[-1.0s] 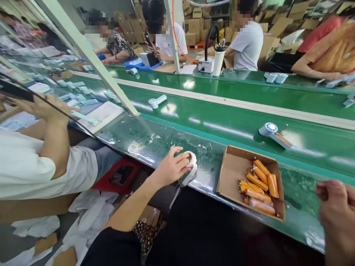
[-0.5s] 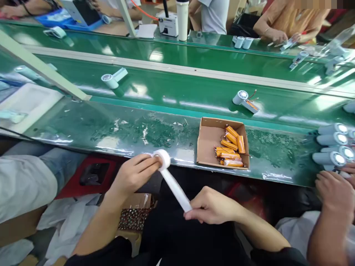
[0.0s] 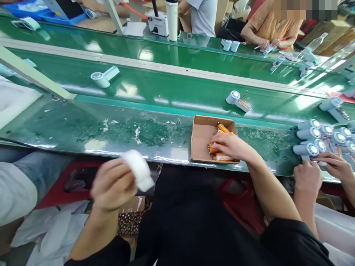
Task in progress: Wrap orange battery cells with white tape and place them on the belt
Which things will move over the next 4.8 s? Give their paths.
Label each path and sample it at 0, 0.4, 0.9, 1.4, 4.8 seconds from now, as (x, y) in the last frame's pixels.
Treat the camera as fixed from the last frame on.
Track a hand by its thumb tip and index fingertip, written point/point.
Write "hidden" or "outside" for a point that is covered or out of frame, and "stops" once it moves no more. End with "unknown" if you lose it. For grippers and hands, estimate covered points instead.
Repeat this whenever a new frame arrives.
white tape roll: (135, 166) (192, 176) (196, 179) (192, 176) (156, 137)
orange battery cell: hidden (218, 147) (200, 164) (198, 171) hidden
left hand: (147, 172)/(154, 171) (185, 179)/(192, 178) (187, 180)/(191, 180) (182, 182)/(184, 184) unknown
right hand: (212, 143)/(211, 144) (223, 149)/(225, 142) (207, 171)/(212, 167) (203, 178)/(193, 170) unknown

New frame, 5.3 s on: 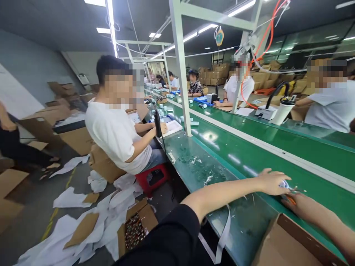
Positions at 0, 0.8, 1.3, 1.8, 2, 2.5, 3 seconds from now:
white tape roll: (218, 194) (219, 197) (224, 204) (214, 201) (210, 200) (220, 210) (222, 204)
light blue fan housing: (285, 188) (320, 214) stops
left hand: (289, 190)/(289, 181) (222, 213)/(220, 208) (218, 211)/(227, 214) unknown

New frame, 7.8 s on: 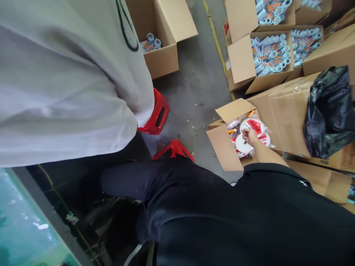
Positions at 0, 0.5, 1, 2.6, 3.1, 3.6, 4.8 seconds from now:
right hand: (239, 124)/(239, 126) (215, 136)/(217, 136) (123, 198)/(137, 191) outside outside outside outside

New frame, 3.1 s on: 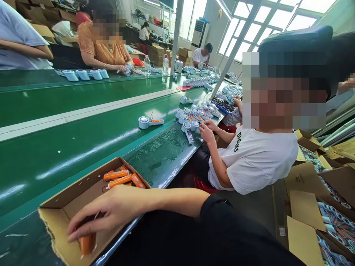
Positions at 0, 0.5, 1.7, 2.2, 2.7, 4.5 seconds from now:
white tape roll: hidden outside (98, 258) (85, 257) (115, 241) outside
orange battery cell: (87, 241) outside (108, 255) (119, 225) (104, 243) (158, 159)
right hand: (70, 240)/(68, 235) (77, 248)/(97, 237) (118, 217)/(123, 208) (131, 223)/(130, 204) (118, 233)/(100, 232) (156, 160)/(161, 152)

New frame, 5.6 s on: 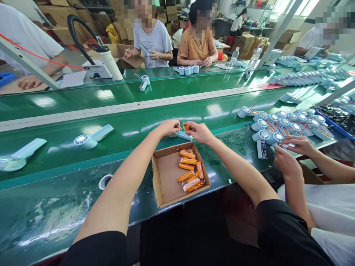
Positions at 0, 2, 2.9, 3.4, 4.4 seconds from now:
white tape roll: (106, 182) (112, 181) (100, 212) (142, 189) (177, 183)
orange battery cell: (187, 129) (220, 122) stops
orange battery cell: hidden hidden hidden (187, 148) (184, 182)
light blue fan housing: (181, 134) (214, 118) stops
left hand: (179, 130)/(179, 130) (117, 194)/(125, 181) (113, 221)/(120, 211) (141, 207)/(147, 205) (169, 193)/(176, 192)
right hand: (187, 132)/(183, 124) (190, 176)/(187, 175) (179, 195)/(178, 193) (184, 155)/(180, 152) (193, 192)/(192, 193)

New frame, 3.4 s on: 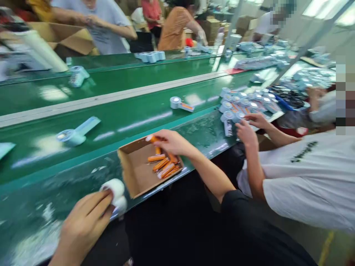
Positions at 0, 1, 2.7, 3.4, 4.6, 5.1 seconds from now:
white tape roll: (113, 189) (149, 175) hidden (112, 185) hidden hidden
orange battery cell: (155, 139) (147, 169) (205, 135) (201, 140) hidden hidden
light blue fan housing: (78, 132) (78, 132) (78, 132) (135, 115) (156, 118) (161, 115)
left hand: (109, 205)/(116, 202) (136, 184)/(143, 181) unknown
right hand: (153, 145)/(149, 144) (159, 177)/(154, 177) (204, 133)/(208, 127) (200, 140)/(206, 133) (159, 121)/(158, 118) (159, 118)/(163, 119)

